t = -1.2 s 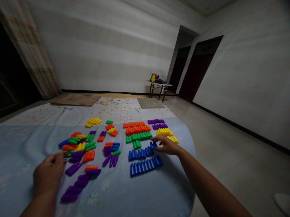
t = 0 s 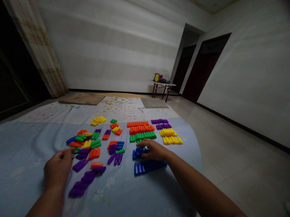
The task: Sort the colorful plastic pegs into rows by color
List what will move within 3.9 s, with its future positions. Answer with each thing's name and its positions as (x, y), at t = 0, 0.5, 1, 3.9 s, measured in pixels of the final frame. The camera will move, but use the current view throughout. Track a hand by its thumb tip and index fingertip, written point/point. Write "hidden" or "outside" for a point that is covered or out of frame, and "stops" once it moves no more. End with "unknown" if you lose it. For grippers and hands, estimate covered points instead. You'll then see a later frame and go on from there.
purple peg block: (112, 149) (112, 149) (112, 149) (154, 122)
right hand: (143, 157)/(136, 146) (140, 155)/(135, 146) (122, 148)/(117, 144) (155, 120)/(152, 116)

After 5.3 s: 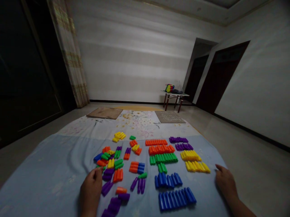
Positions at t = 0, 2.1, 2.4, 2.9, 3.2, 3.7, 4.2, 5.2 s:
bunch of mixed-color pegs: (117, 152) (122, 151) (121, 154) (123, 167) (123, 175) (119, 176) (121, 180) (120, 182)
left hand: (100, 169)/(103, 170) (139, 138)/(134, 138) (137, 145)/(133, 145) (134, 160)/(131, 160) (121, 148)/(120, 150) (116, 154)/(115, 152) (102, 163)/(104, 159) (63, 184)/(67, 180)
right hand: (218, 171)/(216, 166) (212, 171)/(208, 167) (212, 171)/(208, 166) stops

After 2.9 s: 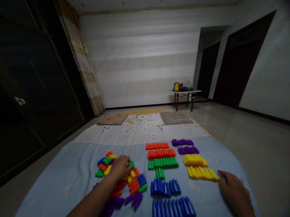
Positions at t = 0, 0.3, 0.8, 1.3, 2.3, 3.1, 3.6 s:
bunch of mixed-color pegs: (120, 172) (119, 179) (119, 180) (118, 184) stops
left hand: (132, 165)/(130, 164) (119, 153)/(120, 155) (116, 158)/(118, 156) (101, 167)/(105, 163) (71, 185)/(76, 181) (93, 173)/(98, 170) (95, 174)/(100, 172)
right hand: (223, 179)/(219, 172) (223, 179)/(219, 172) (223, 178)/(220, 173) (223, 179)/(219, 172) (224, 178)/(221, 171) (168, 184)/(161, 176) (129, 190)/(122, 183)

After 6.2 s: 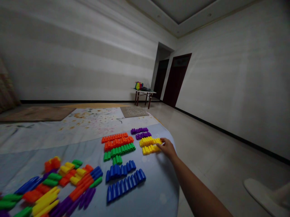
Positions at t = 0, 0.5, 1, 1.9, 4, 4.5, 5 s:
yellow peg block: (158, 142) (147, 138) stops
yellow peg block: (47, 200) (47, 200) (47, 200) (43, 209) (157, 144) (156, 146) (155, 147)
right hand: (158, 144)/(159, 140) (146, 139)/(148, 135) (144, 138)/(145, 136) (50, 215)/(42, 205) (159, 148)/(154, 140) (157, 150)/(152, 144) (154, 149)/(150, 146)

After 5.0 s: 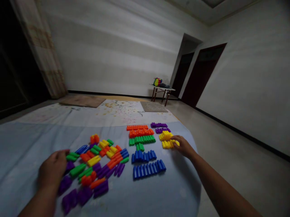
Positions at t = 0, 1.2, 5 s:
yellow peg block: (111, 152) (111, 151) (172, 142)
right hand: (173, 144)/(169, 140) (118, 152)/(116, 149) (175, 143)/(174, 141)

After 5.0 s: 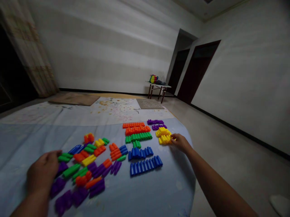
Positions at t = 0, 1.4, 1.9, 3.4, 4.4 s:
blue peg block: (124, 150) (118, 153) (114, 153) (155, 146) (149, 151)
left hand: (54, 155)/(60, 154) (53, 156)/(61, 154) (56, 153)/(62, 152) (73, 146)/(76, 146) (49, 156)/(56, 157)
right hand: (171, 139)/(170, 137) (117, 161)/(114, 152) (110, 164)/(108, 149) (155, 149)/(157, 141) (153, 169)/(149, 153)

